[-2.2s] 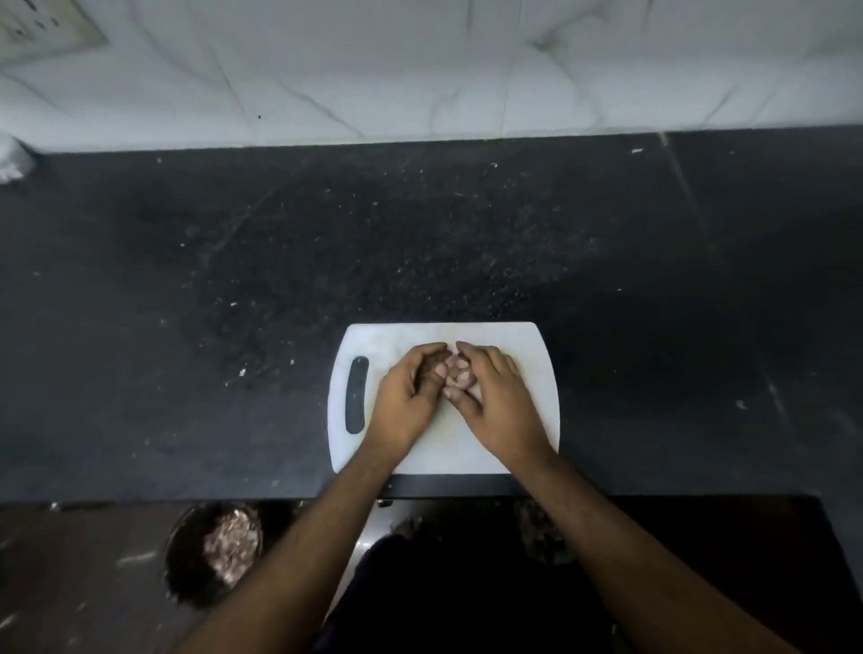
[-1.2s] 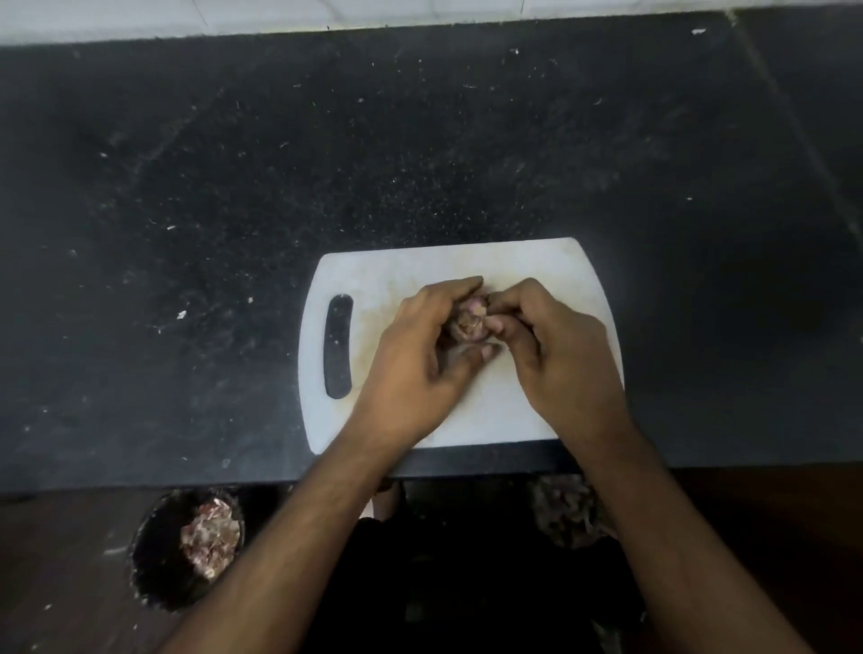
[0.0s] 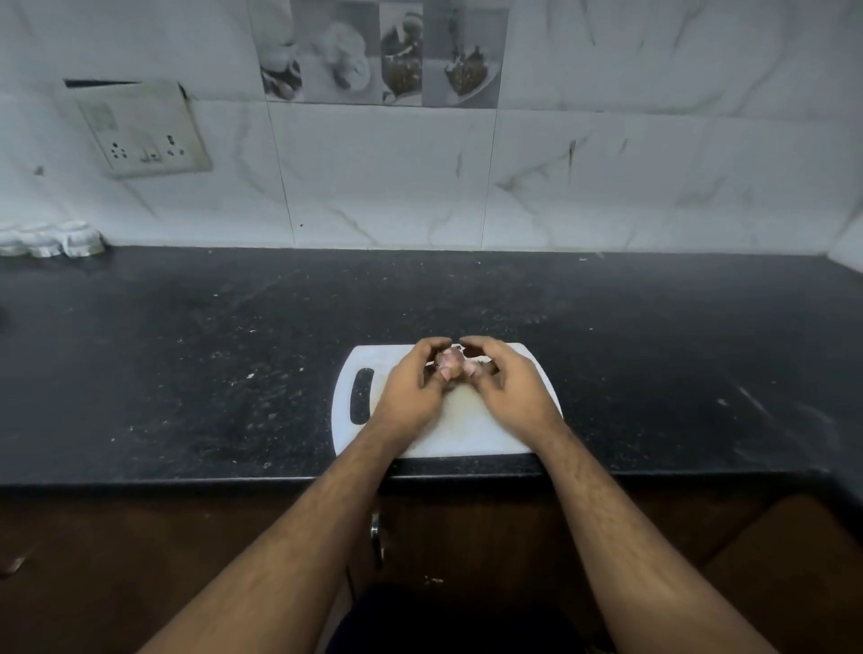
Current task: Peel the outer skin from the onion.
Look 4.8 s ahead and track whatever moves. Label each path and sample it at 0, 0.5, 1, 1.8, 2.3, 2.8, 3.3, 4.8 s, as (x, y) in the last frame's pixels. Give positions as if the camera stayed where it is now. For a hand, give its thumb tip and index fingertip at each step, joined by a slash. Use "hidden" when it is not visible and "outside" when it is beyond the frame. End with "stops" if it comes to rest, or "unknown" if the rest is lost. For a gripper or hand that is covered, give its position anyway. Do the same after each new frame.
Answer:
right hand: (469, 364)/(461, 343) (460, 370)/(461, 347) (473, 358)/(472, 360) (488, 348)/(485, 360) (466, 364)/(459, 360) (463, 366)/(460, 364) (462, 373)/(464, 376) (459, 369)/(461, 371)

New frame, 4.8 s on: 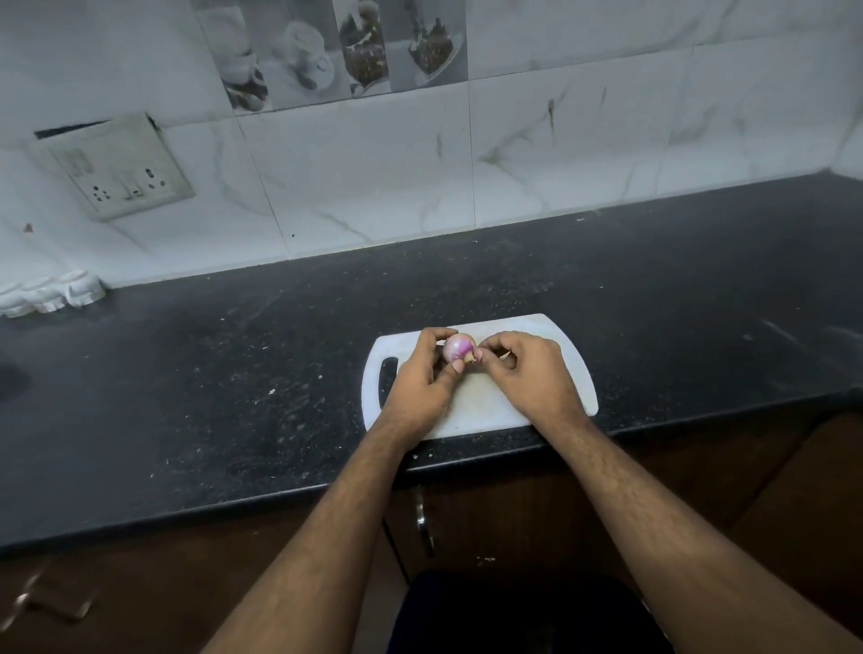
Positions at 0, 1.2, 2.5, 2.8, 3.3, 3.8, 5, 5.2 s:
small red onion: (458, 348) (442, 340) (457, 355) (462, 354) (461, 350) (457, 350) stops
left hand: (461, 359)/(459, 339) (431, 340)/(449, 335) (448, 343)/(463, 353) (458, 338)/(473, 362) (469, 354)/(464, 340) (474, 366)/(462, 343) stops
right hand: (476, 349)/(479, 351) (483, 352)/(494, 366) (467, 354)/(470, 348) (479, 348)/(480, 355) (478, 350)/(480, 359) (477, 348)/(478, 351) (474, 360)/(474, 360) (474, 361)/(476, 360)

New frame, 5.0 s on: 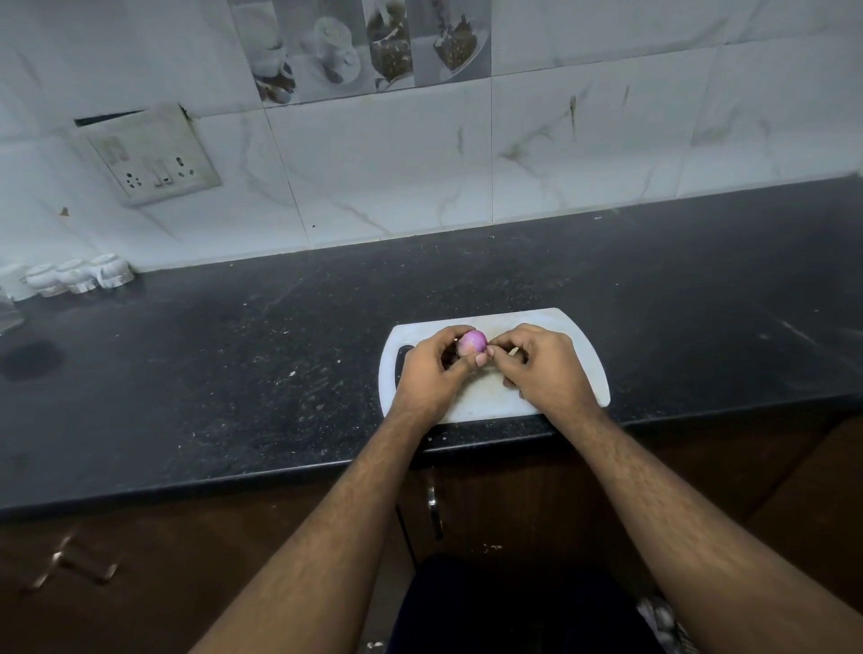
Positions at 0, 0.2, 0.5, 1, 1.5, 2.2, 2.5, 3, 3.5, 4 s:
small red onion: (472, 344) (471, 345) (476, 348) (471, 341) (472, 345) (472, 349) (475, 349) (482, 358) (463, 343) (469, 347)
left hand: (487, 352)/(478, 336) (487, 355)/(478, 339) (488, 359)/(481, 338) (483, 348)/(476, 334) (485, 352)/(483, 340) (481, 357)/(481, 341) (482, 358)/(484, 340) (479, 365)/(489, 342) (462, 349)/(469, 328) (475, 358)/(479, 335)
right hand: (490, 349)/(489, 349) (490, 350)/(491, 350) (495, 359)/(496, 361) (492, 343)/(487, 343) (491, 349)/(490, 350) (488, 356)/(489, 361) (488, 357)/(498, 364) (500, 339)/(510, 347) (500, 335)/(489, 323) (489, 345)/(484, 343)

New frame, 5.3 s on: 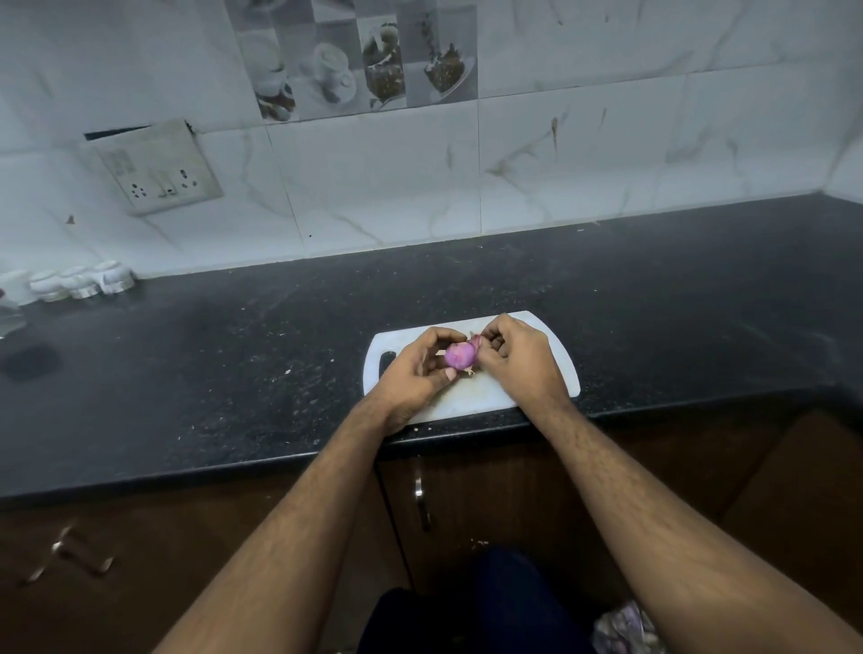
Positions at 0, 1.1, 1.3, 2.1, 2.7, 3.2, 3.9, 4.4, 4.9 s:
small red onion: (460, 355) (444, 345) (448, 349) (451, 357) (457, 357) (452, 353) (447, 347) (450, 353) (453, 357)
left hand: (451, 377)/(460, 347) (454, 357)/(446, 333) (458, 362)/(450, 339) (461, 373)/(455, 347) (454, 370)/(459, 332) (450, 356)/(459, 344) (447, 341)/(444, 327) (454, 352)/(452, 339) (455, 361)/(450, 341)
right hand: (479, 339)/(486, 344) (466, 341)/(460, 334) (462, 344)/(460, 347) (470, 357)/(462, 354) (484, 345)/(489, 346) (493, 334)/(496, 340) (454, 344)/(457, 345) (463, 356)/(455, 338) (461, 360)/(454, 333)

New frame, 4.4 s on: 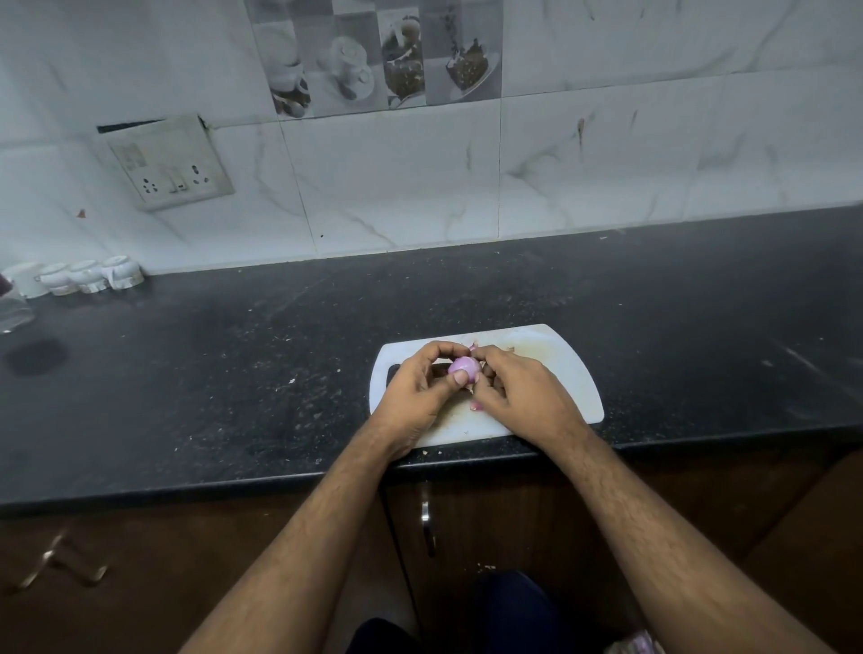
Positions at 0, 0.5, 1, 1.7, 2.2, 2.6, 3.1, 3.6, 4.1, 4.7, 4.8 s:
small red onion: (464, 369) (466, 374) (470, 375) (466, 375) (449, 360) (456, 362) (461, 368) (458, 370) (460, 370) (454, 361) (453, 357)
left hand: (468, 369)/(467, 355) (469, 378)/(464, 357) (473, 377)/(466, 364) (478, 381)/(467, 353) (449, 350)/(457, 345) (459, 363)/(464, 345) (458, 372)/(454, 343) (471, 379)/(458, 364) (471, 390)/(461, 355) (460, 359)/(460, 344) (452, 351)/(455, 342)
right hand: (478, 374)/(470, 353) (476, 377)/(468, 348) (479, 370)/(472, 347) (487, 365)/(477, 346) (506, 352)/(503, 352) (470, 360)/(471, 352) (479, 366)/(469, 352) (476, 372)/(471, 350) (478, 365)/(471, 350) (500, 358)/(481, 342) (489, 360)/(472, 339)

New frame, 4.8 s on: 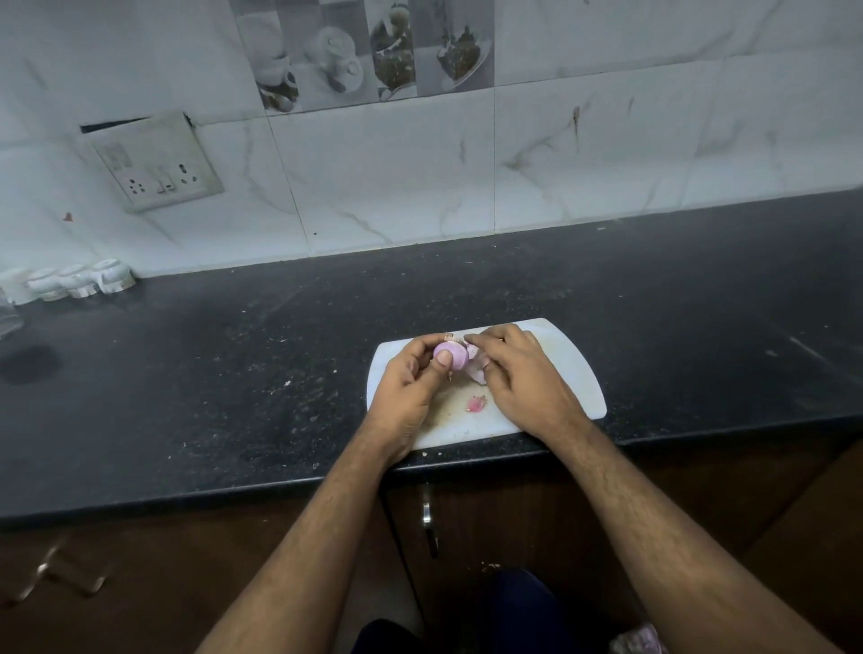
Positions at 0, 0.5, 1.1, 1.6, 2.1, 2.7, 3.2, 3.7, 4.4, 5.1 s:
small red onion: (450, 356) (457, 354) (462, 366) (464, 366) (457, 365) (460, 366) (465, 372) (467, 372) (458, 365) (461, 360)
left hand: (449, 350)/(452, 341) (457, 357)/(455, 346) (460, 367)/(465, 356) (456, 360)/(470, 345) (457, 363)/(459, 344) (468, 373)/(455, 344) (473, 374)/(468, 353) (466, 376)/(472, 355) (458, 368)/(459, 348) (469, 383)/(464, 354)
right hand: (488, 358)/(470, 337) (475, 359)/(472, 355) (479, 369)/(470, 344) (481, 362)/(475, 348) (497, 348)/(492, 359) (470, 361)/(466, 351) (479, 367)/(479, 369) (480, 360)/(477, 370) (476, 361)/(487, 360) (478, 364)/(489, 374)

